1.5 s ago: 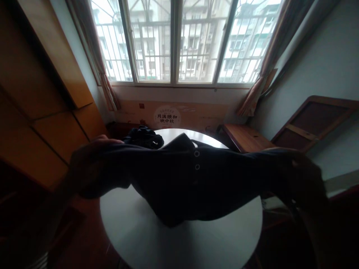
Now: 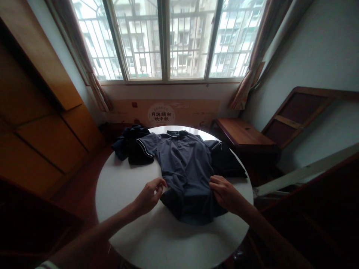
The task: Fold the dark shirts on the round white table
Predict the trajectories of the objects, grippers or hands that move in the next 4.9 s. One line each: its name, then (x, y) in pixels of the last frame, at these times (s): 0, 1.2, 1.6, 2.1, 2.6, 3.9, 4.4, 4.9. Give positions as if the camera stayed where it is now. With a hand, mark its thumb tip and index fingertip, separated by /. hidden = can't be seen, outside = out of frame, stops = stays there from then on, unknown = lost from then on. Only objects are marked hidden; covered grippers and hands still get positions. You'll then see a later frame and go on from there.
dark gray polo shirt with white trim: (185, 170) (185, 167) (184, 170) (183, 172) (181, 177) (183, 175) (182, 175) (179, 171)
left hand: (162, 186)/(164, 187) (158, 194)/(158, 200) (148, 215)/(153, 208) (144, 207)/(152, 204) (118, 231)/(131, 219) (166, 140)/(166, 135) (166, 140)/(165, 138) (170, 143)/(175, 139)
right hand: (214, 187)/(213, 195) (215, 208)/(211, 204) (220, 209)/(211, 204) (236, 212)/(214, 204) (252, 226)/(238, 231) (185, 138)/(180, 138) (189, 138)/(191, 136) (188, 144)/(187, 141)

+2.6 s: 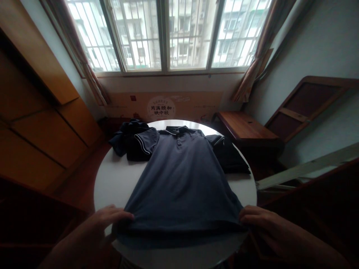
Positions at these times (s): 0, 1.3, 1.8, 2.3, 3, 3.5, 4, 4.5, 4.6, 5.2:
left hand: (118, 230)/(131, 218) (167, 135)/(166, 130) (166, 135)/(166, 133) (170, 138)/(175, 134) (128, 227)/(140, 224) (179, 170)/(181, 168) unknown
right hand: (257, 226)/(242, 231) (185, 133)/(181, 132) (190, 132)/(192, 130) (189, 139)/(188, 136) (237, 230)/(224, 232) (213, 141)/(211, 136) (224, 125)/(222, 129) (228, 198)/(229, 205) (233, 201)/(234, 212) (155, 243)/(158, 219)

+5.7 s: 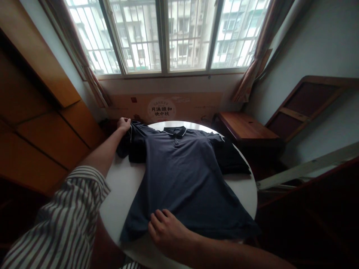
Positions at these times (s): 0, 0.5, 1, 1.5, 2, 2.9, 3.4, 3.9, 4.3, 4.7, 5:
left hand: (131, 119)/(130, 119) (153, 249)/(160, 223) (131, 224)/(142, 216) (134, 234)/(138, 230) (167, 180)/(170, 173) (166, 181)/(171, 173) (165, 177)/(169, 172) unknown
right hand: (151, 237)/(150, 228) (230, 233)/(211, 221) (250, 228)/(233, 221) (237, 197)/(231, 194) unknown

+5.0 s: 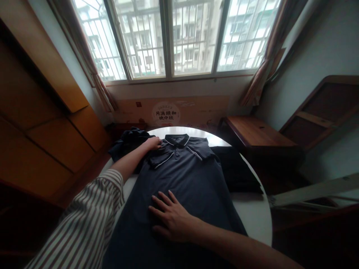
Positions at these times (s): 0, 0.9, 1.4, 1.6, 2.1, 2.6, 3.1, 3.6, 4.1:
left hand: (161, 146)/(162, 144) (150, 137)/(148, 136) (151, 138)/(151, 137) (151, 135)/(152, 133) (157, 140)/(159, 136) (123, 244)/(140, 236) (114, 261)/(121, 266) (153, 146)/(153, 149) (156, 137)/(153, 135)

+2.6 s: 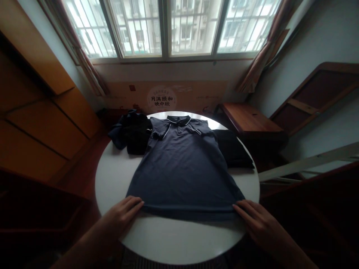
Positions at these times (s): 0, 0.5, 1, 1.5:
left hand: (134, 213)/(149, 205) (127, 225)/(134, 228) (155, 129)/(154, 132) (156, 121)/(152, 119)
right hand: (247, 216)/(230, 206) (261, 231)/(244, 229) (214, 133)/(213, 133) (203, 125)/(207, 124)

